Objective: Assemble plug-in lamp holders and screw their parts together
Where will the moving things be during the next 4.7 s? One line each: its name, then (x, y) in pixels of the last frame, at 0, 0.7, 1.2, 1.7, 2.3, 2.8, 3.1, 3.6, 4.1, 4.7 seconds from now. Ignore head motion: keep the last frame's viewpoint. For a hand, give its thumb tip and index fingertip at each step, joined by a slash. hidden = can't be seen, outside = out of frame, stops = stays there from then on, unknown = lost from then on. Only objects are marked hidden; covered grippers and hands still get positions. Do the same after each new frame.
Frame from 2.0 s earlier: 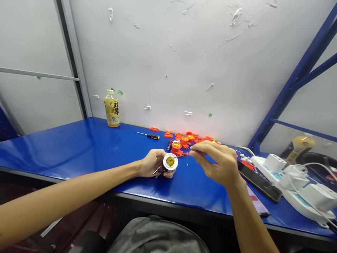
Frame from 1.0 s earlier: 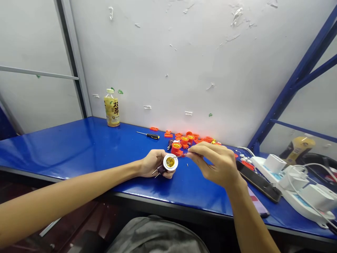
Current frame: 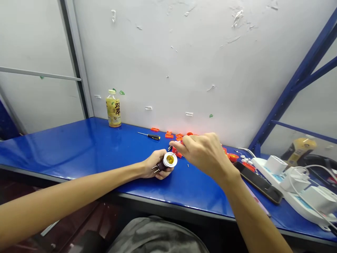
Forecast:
right hand: (171, 144)/(191, 153) (182, 137)/(185, 145) (181, 149)/(181, 152) (181, 143)/(186, 154) (183, 145)/(184, 150) (182, 141)/(181, 141) (179, 146)/(180, 148) (180, 145)/(179, 148) (177, 144)/(190, 159) (177, 150)/(180, 155)

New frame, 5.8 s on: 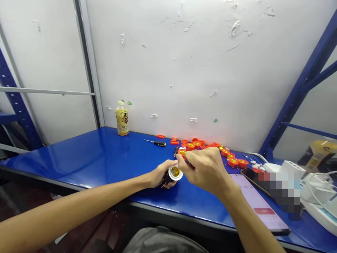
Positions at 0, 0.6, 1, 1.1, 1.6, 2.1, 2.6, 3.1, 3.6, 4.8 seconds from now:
brown and white plug-in lamp holder: (173, 174) (173, 170) (172, 168) (173, 169) (174, 169) (174, 164) (181, 163) (182, 159) (182, 162) (183, 164)
red and black screwdriver: (185, 162) (183, 159) (186, 158) (186, 159) (184, 160) (193, 159) (207, 153) (211, 155) (205, 163) (198, 156)
left hand: (178, 159)/(175, 179) (177, 157)/(175, 176) (177, 155)/(177, 173) (178, 156)/(176, 174) (177, 155)/(174, 172) (171, 149)/(174, 162) (183, 167)/(182, 158) (183, 168)/(183, 157) (184, 171)/(184, 159) (184, 172)/(184, 164)
right hand: (179, 156)/(193, 170) (182, 161)/(173, 158) (188, 157)/(185, 161) (186, 157)/(190, 163) (182, 154)/(195, 169) (192, 146)/(198, 165) (207, 143)/(208, 152) (212, 157)/(214, 156) (207, 163)/(207, 166) (198, 145)/(210, 163)

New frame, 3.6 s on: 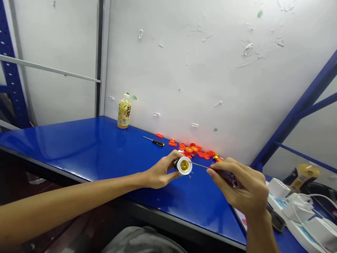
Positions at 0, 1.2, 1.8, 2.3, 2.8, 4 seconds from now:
brown and white plug-in lamp holder: (183, 165) (183, 167) (183, 165) (181, 164) (174, 173) (180, 179)
red and black screwdriver: (211, 169) (202, 162) (205, 156) (202, 158) (206, 158) (208, 160)
left hand: (185, 174)/(185, 162) (183, 175)/(184, 167) (182, 173)/(182, 165) (182, 171)/(183, 165) (176, 168)/(166, 176) (166, 177)/(184, 174)
right hand: (212, 170)/(212, 172) (205, 151)/(212, 170) (204, 153)/(207, 159) (203, 150)/(217, 165) (204, 154)/(214, 165) (212, 154)/(226, 166)

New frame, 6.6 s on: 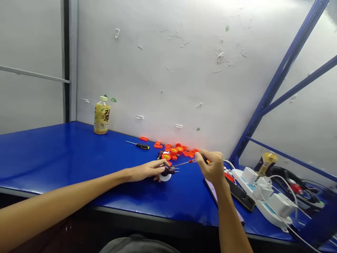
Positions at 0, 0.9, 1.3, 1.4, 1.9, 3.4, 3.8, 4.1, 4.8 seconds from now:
brown and white plug-in lamp holder: (166, 173) (166, 174) (163, 171) (162, 173) (164, 176) (160, 165) (161, 166) (162, 166) (164, 167)
red and black screwdriver: (193, 161) (191, 163) (192, 160) (191, 161) (191, 161) (179, 168) (187, 163) (187, 159) (190, 156)
left hand: (168, 168)/(170, 171) (168, 169)/(169, 173) (166, 158)/(165, 182) (166, 159)/(163, 182) (168, 162)/(164, 182) (163, 161)/(161, 164) (163, 161)/(163, 164) unknown
right hand: (197, 153)/(207, 166) (194, 155)/(203, 169) (194, 154)/(201, 167) (194, 154)/(201, 167) (193, 154)/(202, 167) (180, 161)/(189, 171) (189, 156)/(198, 168) (189, 152)/(198, 164) (192, 151)/(198, 163)

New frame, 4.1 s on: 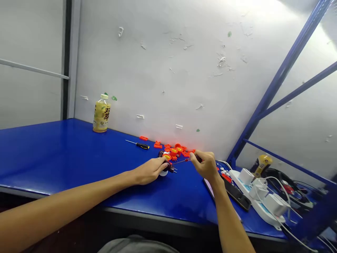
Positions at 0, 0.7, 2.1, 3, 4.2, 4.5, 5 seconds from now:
brown and white plug-in lamp holder: (163, 167) (165, 167) (166, 166) (166, 167) (166, 172) (166, 182) (166, 181)
red and black screwdriver: (189, 160) (192, 157) (195, 157) (194, 158) (197, 160) (189, 167) (189, 168)
right hand: (191, 153)/(200, 165) (194, 152)/(200, 164) (198, 151)/(203, 165) (198, 152)/(205, 166) (201, 152)/(208, 165) (190, 158)/(202, 168) (190, 159)/(200, 169)

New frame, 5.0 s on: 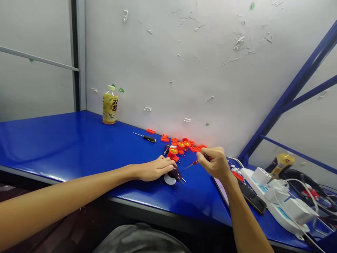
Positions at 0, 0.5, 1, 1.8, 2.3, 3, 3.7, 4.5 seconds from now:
red and black screwdriver: (196, 162) (192, 158) (198, 158) (197, 159) (196, 160) (197, 161) (213, 156) (237, 183)
left hand: (177, 167)/(177, 174) (177, 165)/(178, 172) (178, 166)/(179, 172) (177, 166)/(178, 172) (177, 166)/(179, 172) (176, 174)/(181, 170) (176, 174)/(181, 175) (175, 171)/(181, 174)
right hand: (198, 153)/(210, 165) (191, 149)/(190, 152) (197, 149)/(197, 153) (196, 151)/(196, 156) (195, 153)/(195, 157) (196, 154)/(196, 158) (215, 147)/(214, 152) (242, 183)/(232, 179)

